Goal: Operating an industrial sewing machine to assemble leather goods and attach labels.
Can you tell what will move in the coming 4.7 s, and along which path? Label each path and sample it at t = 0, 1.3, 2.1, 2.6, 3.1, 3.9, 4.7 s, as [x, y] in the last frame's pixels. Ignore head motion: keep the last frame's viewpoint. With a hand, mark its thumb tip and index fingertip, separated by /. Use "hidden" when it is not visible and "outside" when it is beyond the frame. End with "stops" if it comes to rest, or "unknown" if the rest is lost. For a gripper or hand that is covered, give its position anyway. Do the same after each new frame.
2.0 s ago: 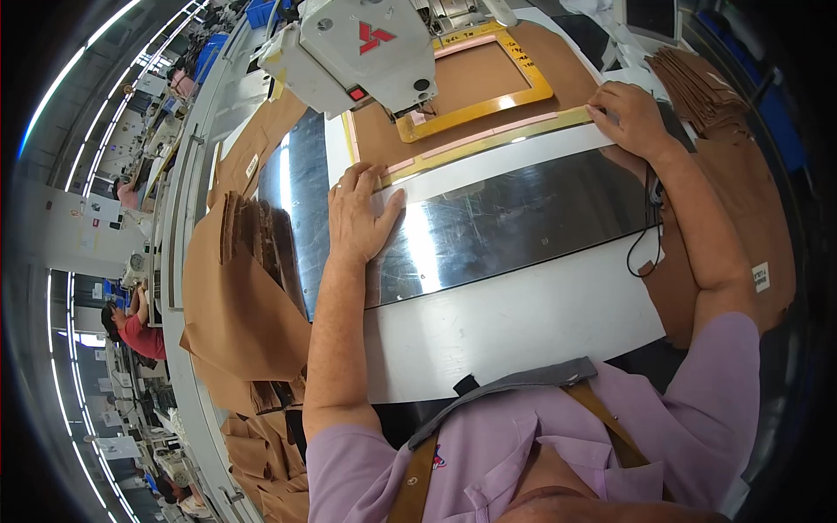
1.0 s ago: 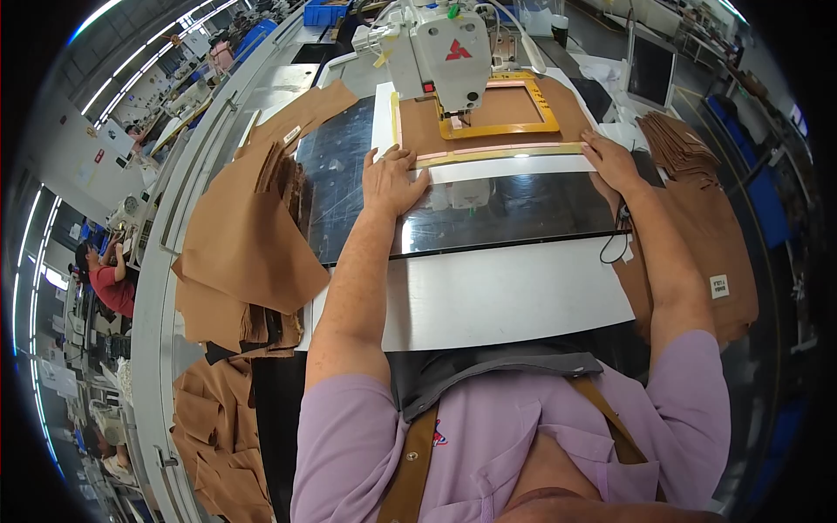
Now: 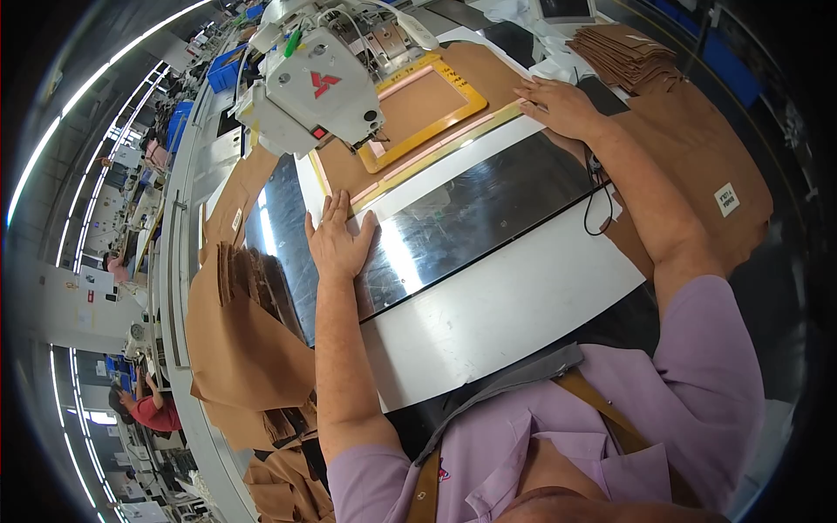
large brown fabric panel: [412, 115] [427, 140] stops
brown pocket piece with white label: [623, 47] [624, 44] [489, 198] [458, 134] [406, 125] [412, 123] [414, 121]
left hand: [369, 216]/[341, 193] [345, 220]/[341, 230] [445, 186]/[412, 153] [402, 184]/[395, 172] [340, 134]/[335, 126] [357, 120]/[347, 126] [357, 122]/[348, 127]
right hand: [522, 108]/[518, 91] [618, 50]/[626, 49] [453, 173]/[458, 159] [424, 111]/[428, 107] [376, 110]/[379, 106] [424, 86]/[423, 79] [433, 79]/[434, 72]

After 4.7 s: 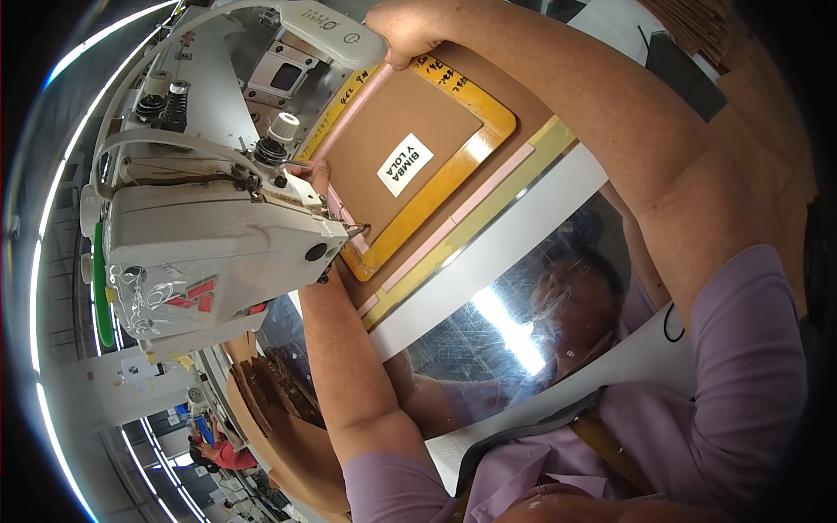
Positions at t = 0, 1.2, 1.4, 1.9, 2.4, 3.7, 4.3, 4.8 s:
brown pocket piece with white label: [396, 152] [391, 166] [389, 165] [393, 164] [394, 160] [407, 152] [408, 139] [405, 134]
left hand: [320, 162]/[311, 171] [366, 243]/[337, 210] [373, 259]/[368, 243] [388, 262]/[372, 241] [389, 259]/[370, 239] [450, 239]/[396, 215] [453, 235]/[394, 208] [452, 233]/[394, 209]
right hand: [403, 65]/[401, 52] [355, 193]/[341, 173] [360, 194]/[337, 168] [357, 198]/[338, 168] [374, 209]/[334, 164] [381, 196]/[341, 153] [386, 194]/[345, 150] [388, 194]/[345, 150]

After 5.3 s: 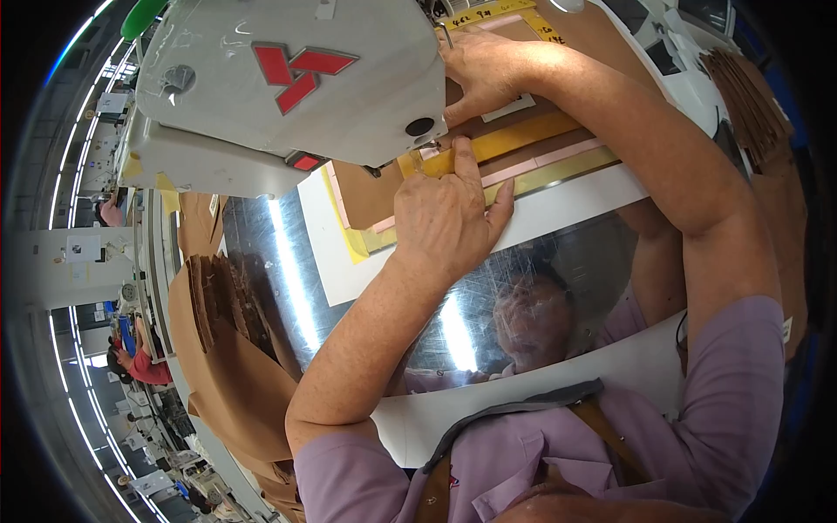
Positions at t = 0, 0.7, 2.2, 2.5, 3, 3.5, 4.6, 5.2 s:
large brown fabric panel: [487, 120] [493, 135] [506, 199] [512, 195] [508, 196] [506, 197] [519, 191] [515, 184]
brown pocket piece with white label: [494, 89] [500, 111] [518, 189] [524, 185] [519, 186] [516, 189] [504, 190] [496, 185]
left hand: [502, 185]/[452, 137] [485, 221]/[449, 168] [489, 254]/[465, 183] [487, 256]/[461, 176] [479, 260]/[457, 176] [475, 264]/[447, 176] [455, 266]/[437, 175] [489, 214]/[453, 150]
right hand: [449, 130]/[425, 72] [442, 111]/[422, 88] [500, 224]/[476, 160] [546, 206]/[535, 130] [545, 221]/[528, 134] [555, 221]/[530, 131] [590, 220]/[559, 120] [580, 205]/[551, 126]

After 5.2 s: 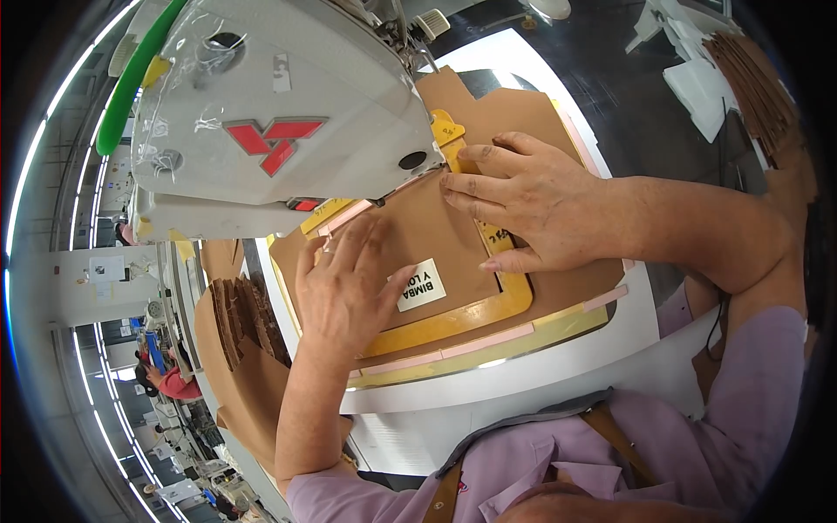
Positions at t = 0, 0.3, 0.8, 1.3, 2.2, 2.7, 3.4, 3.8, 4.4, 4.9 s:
large brown fabric panel: [429, 246] [423, 257] [411, 266] [410, 272] [385, 262] [376, 244] [377, 211] [377, 195] [352, 230] [345, 211]
brown pocket piece with white label: [408, 251] [400, 259] [389, 268] [380, 273] [365, 267] [356, 248] [348, 220] [360, 197] [337, 218] [354, 192]
left hand: [410, 271]/[378, 223] [443, 239]/[426, 189] [433, 243]/[415, 191] [427, 272]/[409, 213] [412, 297]/[408, 252] [400, 273]/[394, 232] [411, 273]/[391, 228] [405, 312]/[380, 262] [422, 381]/[373, 329] [418, 363]/[367, 319]
right hand: [482, 260]/[456, 191] [472, 264]/[452, 213] [471, 294]/[458, 262] [478, 338]/[476, 309] [451, 327]/[444, 303] [438, 308]/[418, 278] [427, 262]/[408, 216] [425, 241]/[415, 194] [426, 278]/[401, 220] [439, 248]/[457, 190]

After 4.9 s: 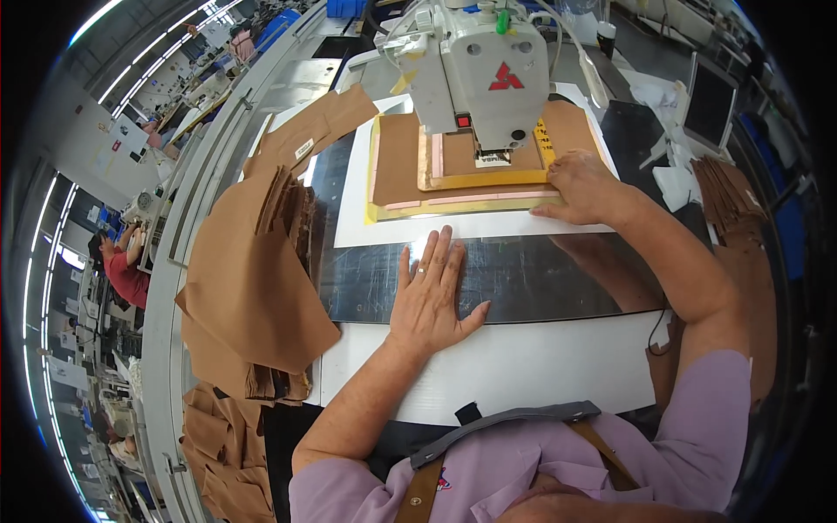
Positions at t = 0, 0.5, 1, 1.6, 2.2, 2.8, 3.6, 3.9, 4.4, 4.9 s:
large brown fabric panel: [468, 160] [529, 144] [529, 141] [532, 141] [546, 258] [539, 267] [539, 267] [539, 267] [540, 259] [531, 253]
brown pocket piece with white label: [487, 149] [537, 139] [535, 141] [542, 136] [546, 261] [544, 264] [544, 264] [544, 264] [539, 254] [530, 247]
left hand: [484, 303]/[455, 245] [480, 287]/[441, 232] [452, 185]/[417, 167] [461, 179]/[450, 169] [413, 304]/[398, 315] outside outside [489, 339]/[507, 310] [479, 304]/[483, 293] [470, 263]/[459, 277]
right hand: [538, 213]/[558, 185] [620, 189]/[628, 170] [621, 182]/[638, 170] [601, 177]/[606, 165] [654, 287]/[654, 270] [538, 405]/[548, 403] [540, 395]/[542, 385] [541, 398]/[542, 387] [552, 382]/[553, 360] [597, 292]/[597, 283]

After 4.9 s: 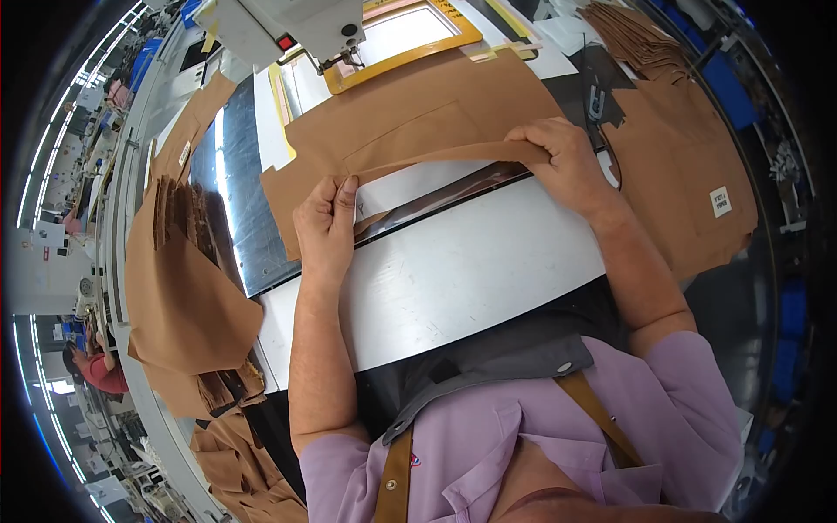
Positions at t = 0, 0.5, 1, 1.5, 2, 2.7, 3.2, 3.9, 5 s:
large brown fabric panel: [416, 141] [418, 149] [410, 152] [413, 155] [417, 151] [636, 99] [690, 172] stops
brown pocket piece with white label: [413, 136] [415, 147] [416, 148] [420, 150] [420, 158] [637, 96] [714, 175] stops
thin white strip: hidden hidden hidden hidden hidden hidden [634, 44] [570, 27] [420, 102]
left hand: [352, 177]/[351, 197] [315, 186]/[337, 194] [347, 232]/[342, 207] [333, 227]/[341, 202] [356, 231]/[344, 204] [594, 195]/[606, 182] [607, 267]/[629, 250] [400, 171]/[381, 152] [399, 100]/[401, 106]
right hand: [510, 155]/[505, 146] [500, 161]/[500, 158] [503, 153]/[498, 150] [506, 151]/[499, 149] [505, 165]/[502, 161] [727, 85]/[721, 72] [761, 195]/[761, 179] [563, 32]/[569, 29] [422, 100]/[419, 90]

